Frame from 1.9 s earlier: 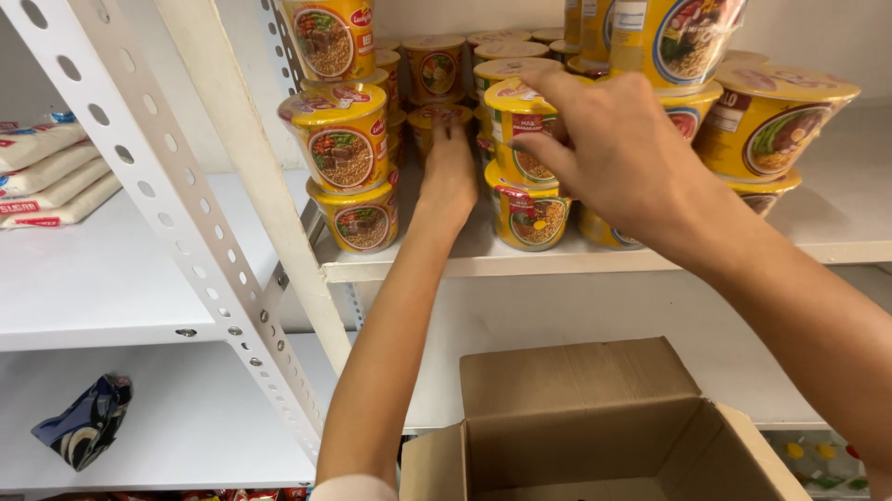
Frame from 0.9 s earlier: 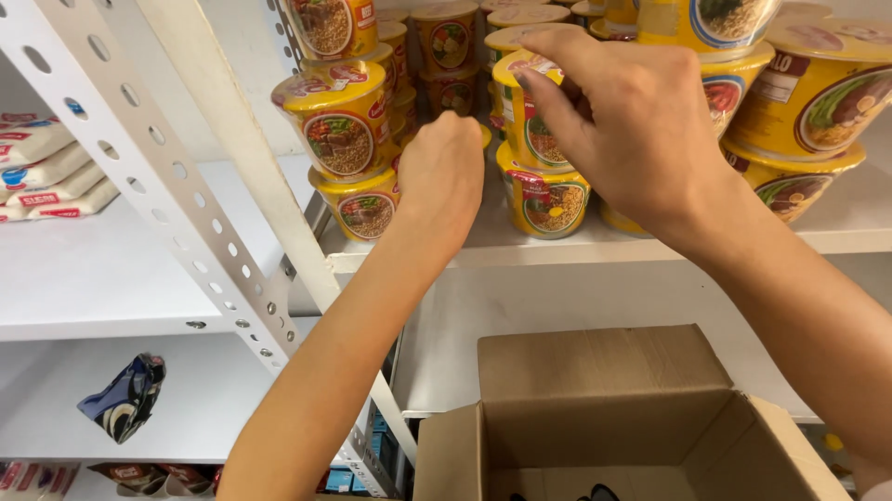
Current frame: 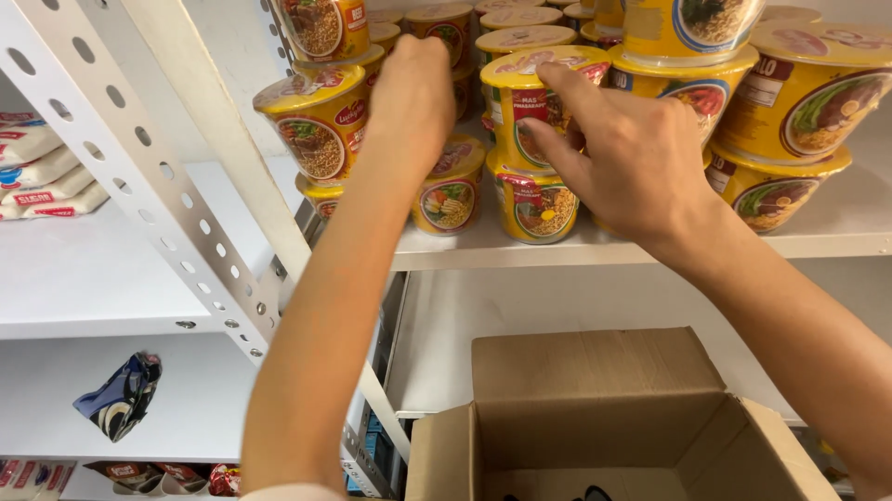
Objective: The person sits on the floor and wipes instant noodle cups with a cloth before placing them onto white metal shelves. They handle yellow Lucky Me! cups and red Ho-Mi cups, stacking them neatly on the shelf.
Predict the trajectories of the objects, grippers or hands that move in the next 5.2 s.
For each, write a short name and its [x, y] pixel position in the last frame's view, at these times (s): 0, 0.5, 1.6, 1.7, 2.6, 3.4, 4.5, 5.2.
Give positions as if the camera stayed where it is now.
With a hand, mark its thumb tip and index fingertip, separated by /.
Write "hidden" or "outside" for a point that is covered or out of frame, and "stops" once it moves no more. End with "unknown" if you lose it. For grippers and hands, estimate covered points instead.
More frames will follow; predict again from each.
stack of yellow Lucky Me! noodle cups: [443, 36] [427, 28] [434, 54] [435, 52] [432, 60] [437, 70] hidden hidden
open brown cardboard box: [599, 431] [599, 431] [599, 431] [599, 431] [599, 431] [599, 431] [599, 431] [618, 450]
left hand: [430, 85]/[435, 73] [470, 72]/[468, 60] [472, 101]/[464, 98] [474, 99]/[466, 96] [463, 115]/[456, 121] [456, 123]/[455, 129] [569, 368]/[552, 370] outside
right hand: [529, 130]/[547, 65] [543, 135]/[548, 90] [495, 58]/[493, 37] [494, 58]/[493, 35] [488, 32]/[494, 15] [494, 8]/[500, 1] [601, 348]/[596, 341] [600, 490]/[552, 459]

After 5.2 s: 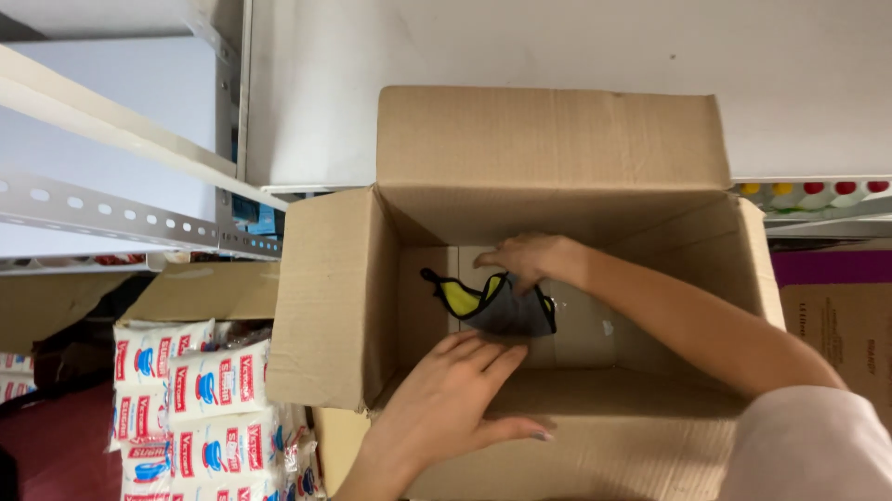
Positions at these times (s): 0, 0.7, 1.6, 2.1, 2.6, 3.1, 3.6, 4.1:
open brown cardboard box: [537, 292] [561, 310] [609, 421] outside outside [846, 443] [826, 492] outside
gray and yellow cloth: [502, 306] [512, 287] [567, 403] [785, 478] [782, 453] [743, 433] [731, 481] outside
left hand: [543, 431]/[520, 349] [521, 361]/[498, 301] [557, 467]/[521, 430] [727, 485]/[726, 476] [752, 465]/[757, 459] [712, 465]/[717, 452] outside/[716, 500] outside
right hand: [522, 296]/[477, 264] [519, 290]/[485, 272] [580, 475]/[574, 430] outside outside/[789, 483] [730, 482]/[741, 458] outside outside

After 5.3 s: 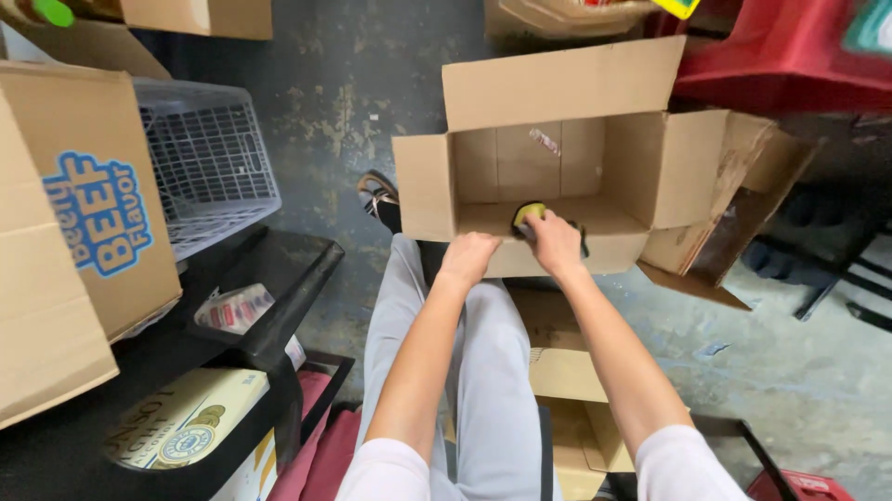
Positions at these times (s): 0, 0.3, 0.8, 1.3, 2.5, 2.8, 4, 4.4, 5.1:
open brown cardboard box: [551, 167] [534, 238] [534, 238] [534, 238] hidden hidden hidden hidden hidden
gray and yellow cloth: [541, 223] [476, 230] outside outside outside outside outside outside outside
left hand: [483, 250]/[497, 243] [461, 256]/[465, 241] [17, 13]/outside outside outside outside outside outside outside
right hand: [528, 235]/[527, 220] [469, 254]/[471, 229] outside outside outside outside outside outside outside

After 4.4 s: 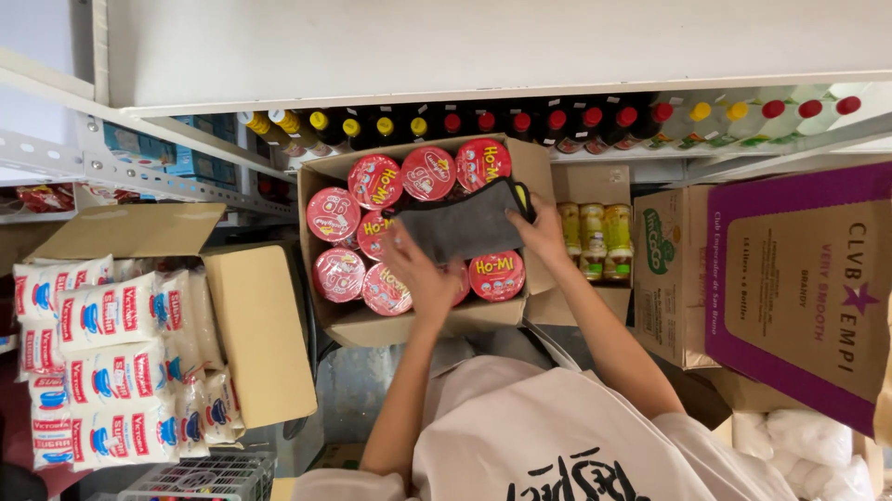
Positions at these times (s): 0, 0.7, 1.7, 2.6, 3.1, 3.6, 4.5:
gray and yellow cloth: [463, 227] [518, 229] [589, 236] [559, 192] [583, 183] [575, 180] [495, 235]
red Ho-Mi noodle cup: [496, 274] hidden [496, 247] [494, 238] [529, 224] [521, 232] [474, 239]
left hand: [457, 250]/[389, 222] [500, 243]/[485, 202] [498, 283]/[493, 208] [448, 247]/[477, 177] [488, 219]/[475, 183] [568, 303]/[503, 203] [486, 238]/[467, 184]
right hand: [506, 214]/[514, 201] [550, 220]/[522, 214] [611, 236]/[591, 224] [542, 226]/[535, 190] [584, 216]/[567, 190] [581, 212]/[555, 189] [490, 287]/[471, 228]

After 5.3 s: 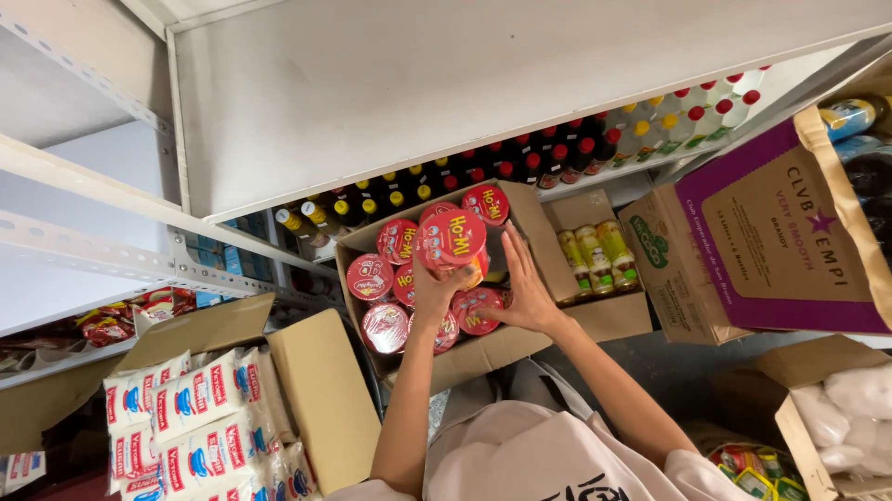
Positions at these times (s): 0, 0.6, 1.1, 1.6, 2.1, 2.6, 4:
red Ho-Mi noodle cup: [453, 244] [516, 207] outside outside outside outside outside
left hand: [473, 270]/[441, 228] [513, 240]/[485, 188] [674, 49]/outside outside outside outside outside
right hand: [477, 310]/[504, 232] [517, 250]/[553, 169] [717, 41]/outside outside outside outside outside

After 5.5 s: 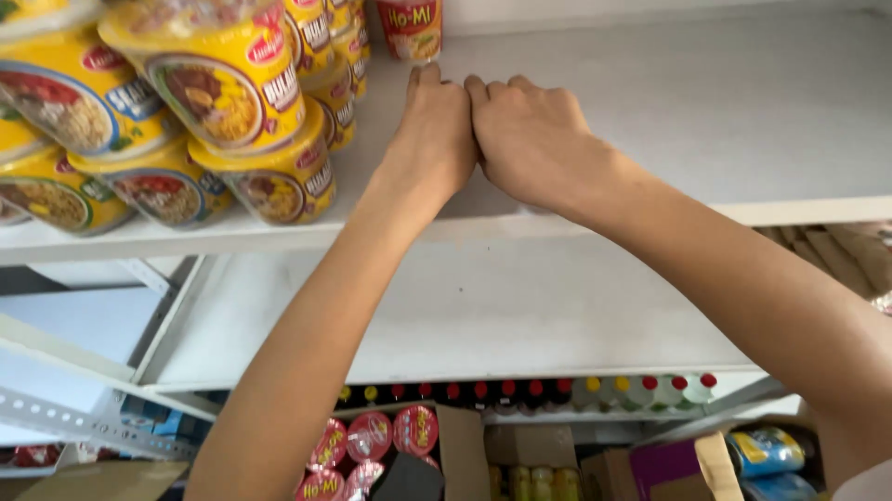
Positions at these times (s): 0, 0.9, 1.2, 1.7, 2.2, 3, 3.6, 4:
gray and yellow cloth: [410, 482] [410, 482] [395, 488] [412, 471] [410, 486] [310, 499] [344, 469] [362, 459]
red Ho-Mi noodle cup: hidden [373, 473] [373, 473] [373, 473] [385, 468] [310, 459] [290, 498] [321, 483]
left hand: [464, 135]/[462, 112] [360, 426]/[364, 406] outside/[356, 483] outside/[358, 465] outside/[362, 442] [301, 487]/[287, 435] outside/[211, 466] outside/[235, 461]
right hand: [501, 146]/[486, 103] [424, 412]/[409, 389] outside/[388, 462] outside/[384, 468] outside/[410, 473] outside/[322, 496] [356, 466]/[358, 451] [372, 462]/[370, 451]

